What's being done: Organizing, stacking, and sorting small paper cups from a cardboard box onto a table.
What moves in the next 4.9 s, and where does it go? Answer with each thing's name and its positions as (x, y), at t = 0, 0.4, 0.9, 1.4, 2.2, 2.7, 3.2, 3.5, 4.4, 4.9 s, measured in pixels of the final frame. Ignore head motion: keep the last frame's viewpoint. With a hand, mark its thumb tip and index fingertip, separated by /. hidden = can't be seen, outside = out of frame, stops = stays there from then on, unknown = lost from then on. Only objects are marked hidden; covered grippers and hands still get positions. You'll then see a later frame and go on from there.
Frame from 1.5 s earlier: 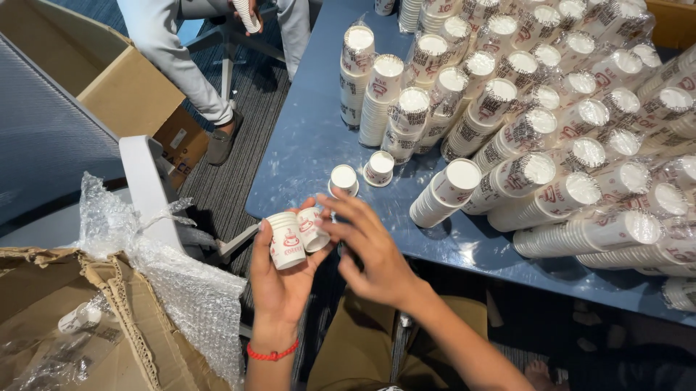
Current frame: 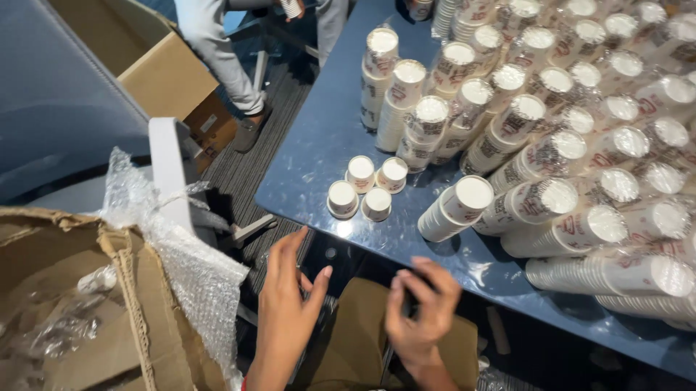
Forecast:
tall stack of paper cups: (455, 209) (446, 218) (472, 264) stops
clear plastic sleeve: hidden hidden hidden (116, 291) (198, 304) (218, 333) outside (359, 345) (460, 323) outside
left hand: (326, 269)/(299, 228) (125, 366)/(98, 348) outside/(81, 383) (103, 340)/(59, 318) outside outside outside outside/(247, 376) (493, 365)/(451, 285) (456, 352)/(456, 354)
right hand: (396, 281)/(407, 274) (412, 228)/(475, 197) (422, 306)/(455, 292) (405, 266)/(395, 252) outside outside outside outside/(378, 387) (510, 376)/(480, 335) (481, 360)/(453, 321)

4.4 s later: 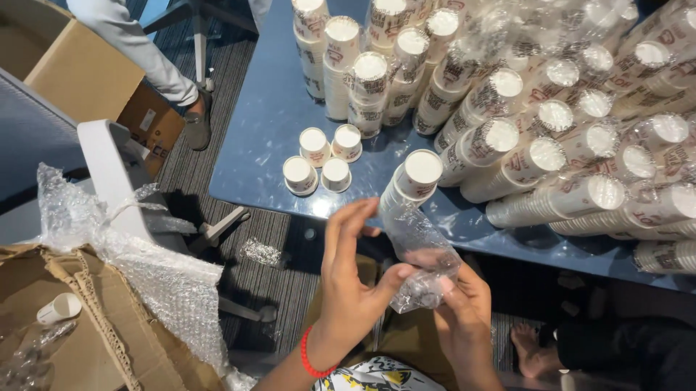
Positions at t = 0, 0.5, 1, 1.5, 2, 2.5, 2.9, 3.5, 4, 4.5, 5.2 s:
tall stack of paper cups: (409, 187) (409, 187) (409, 187) (409, 187) (423, 209) (394, 211) (392, 225) (410, 222) (389, 207) (447, 239) (408, 125)
clear plastic sleeve: (419, 255) (427, 328) (487, 274) (438, 171) (436, 192) (401, 208) (403, 226) (426, 211) (396, 205) (460, 238) (409, 125)
left hand: (415, 263)/(372, 199) (398, 269)/(400, 272) (365, 238)/(369, 238) (382, 192)/(393, 166) (405, 254)/(388, 213) (389, 274)/(376, 280) (410, 291)/(385, 283) (417, 248)/(408, 209) (403, 228)/(388, 211) (384, 237)/(370, 198) (335, 236)/(315, 221)
right hand: (449, 282)/(426, 256) (419, 271)/(398, 246) (461, 263)/(460, 254) (445, 203)/(446, 190) (416, 249)/(421, 230) (414, 259)/(424, 262) (422, 265)/(434, 267) (411, 245)/(423, 220) (415, 241)/(438, 229) (443, 259)/(501, 258) (393, 153)/(423, 119)

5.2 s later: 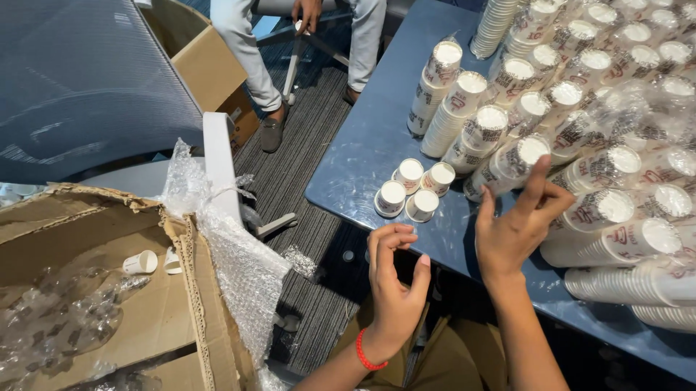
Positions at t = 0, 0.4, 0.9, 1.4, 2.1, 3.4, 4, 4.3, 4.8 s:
short stack of paper cups: (390, 199) (390, 199) (407, 213) (431, 183) (469, 233) hidden hidden hidden hidden
short stack of paper cups: (422, 205) (422, 205) (444, 220) (451, 233) (460, 243) hidden hidden hidden hidden
short stack of paper cups: (408, 175) (408, 175) (408, 175) (428, 196) (466, 238) hidden hidden hidden hidden
short stack of paper cups: (438, 178) (438, 178) (438, 178) (438, 178) (438, 178) (472, 229) (460, 222) (460, 222) hidden
left hand: (424, 259)/(411, 241) (410, 219)/(394, 174) (418, 229)/(419, 195) (437, 203)/(437, 164) (449, 245)/(456, 208) (485, 247)/(481, 210) (446, 278)/(406, 220) (232, 307)/(230, 282) outside
right hand: (487, 193)/(543, 168) (434, 219)/(440, 200) (430, 229)/(433, 209) (445, 240)/(460, 224) (451, 234)/(472, 230) (463, 242)/(519, 205) (481, 281)/(561, 255) (378, 374)/(314, 316) outside

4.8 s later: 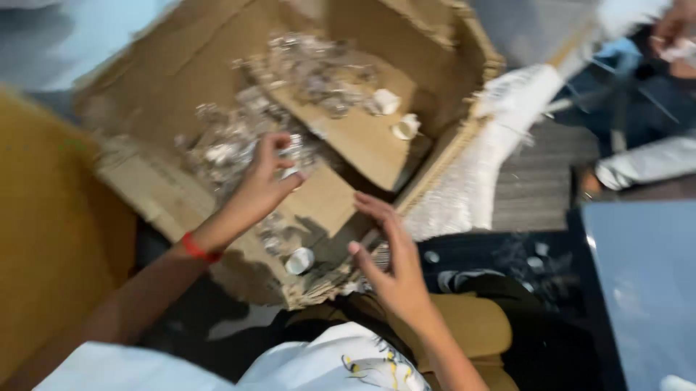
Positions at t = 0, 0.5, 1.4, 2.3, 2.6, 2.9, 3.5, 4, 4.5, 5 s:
bunch of crumpled plastic sleeves: (234, 141) (252, 138) (293, 131) (336, 138) (346, 163) (356, 179) (320, 203) (324, 213) (319, 126) (326, 109)
cardboard box bottom flap: (353, 130) (353, 130) (353, 130) (362, 104) (360, 99) (362, 101) (358, 108) (362, 143) stops
left hand: (302, 177)/(288, 140) (264, 184)/(264, 135) (276, 137)/(267, 135) (316, 130)/(314, 100) (318, 158)/(329, 156) (356, 151)/(347, 147) (285, 145)/(271, 113) (292, 209)/(322, 191) (302, 155)/(291, 149) (313, 179)/(310, 169)
right hand: (353, 245)/(358, 207) (344, 235)/(345, 208) (364, 248)/(365, 209) (395, 162)/(391, 126) (396, 172)/(389, 129) (397, 170)/(390, 130) (392, 176)/(389, 134) (361, 221)/(346, 165) (374, 151)/(369, 108) (348, 181)/(347, 175)

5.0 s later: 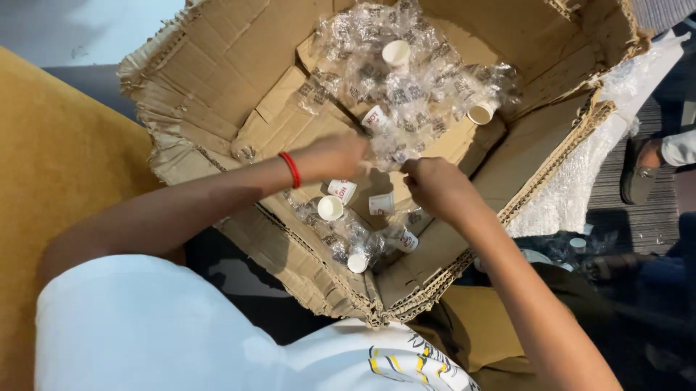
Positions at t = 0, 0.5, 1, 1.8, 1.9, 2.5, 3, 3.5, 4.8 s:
small printed paper cup: (381, 203) (372, 223) (365, 217) (367, 198) (359, 197) (359, 206) (358, 213) (550, 329) outside
small printed paper cup: (341, 191) (368, 131) hidden hidden hidden hidden hidden (579, 285) outside
small printed paper cup: (331, 207) (331, 207) (331, 207) (321, 208) (320, 208) (313, 208) (330, 191) (588, 313) outside
small printed paper cup: (376, 119) (371, 120) (367, 121) hidden hidden hidden hidden (480, 236) (616, 357)
left hand: (367, 173)/(362, 162) (368, 164)/(367, 146) (359, 146)/(373, 132) (326, 226)/(333, 195) (316, 217)/(332, 195) (308, 198)/(313, 198) (324, 184)/(334, 180) (468, 271)/(486, 238) (594, 372)/(618, 363)
right hand: (409, 181)/(406, 175) (375, 240)/(375, 216) (366, 235)/(365, 228) (377, 214)/(373, 195) (377, 208)/(362, 188) (363, 225)/(336, 201) (362, 218)/(351, 194) (525, 297)/(510, 266) outside

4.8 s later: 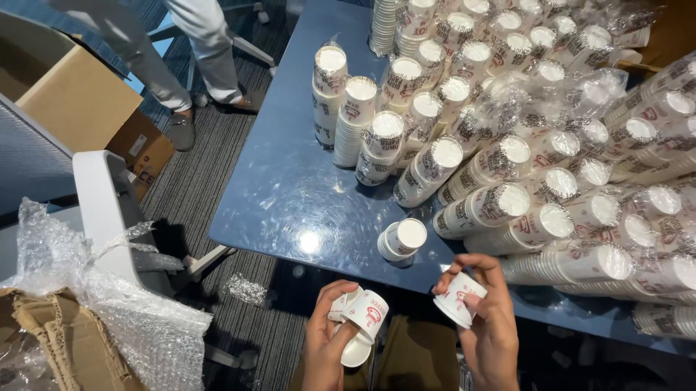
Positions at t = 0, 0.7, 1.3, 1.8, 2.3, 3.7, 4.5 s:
short stack of paper cups: (402, 239) (402, 239) (402, 239) (402, 239) (402, 239) (422, 227) (414, 252)
small printed paper cup: (460, 299) (407, 234) (407, 234) hidden hidden hidden hidden
small printed paper cup: (367, 312) (368, 306) (460, 261) (408, 232) hidden hidden hidden
small printed paper cup: (353, 348) (356, 343) (359, 342) (357, 301) (385, 279) (425, 223) (427, 239)
small printed paper cup: (344, 305) (346, 298) (358, 297) (370, 258) (403, 236) hidden hidden
left hand: (359, 323)/(358, 288) (362, 314)/(361, 279) (353, 298)/(360, 273) (381, 272)/(343, 236) (415, 267)/(398, 203) (424, 250)/(415, 210) (365, 311)/(329, 262)
right hand: (467, 291)/(465, 257) (403, 303)/(416, 271) (464, 279)/(455, 257) (389, 251)/(440, 203) (403, 269)/(460, 223) (416, 241)/(418, 207) (365, 331)/(363, 323)

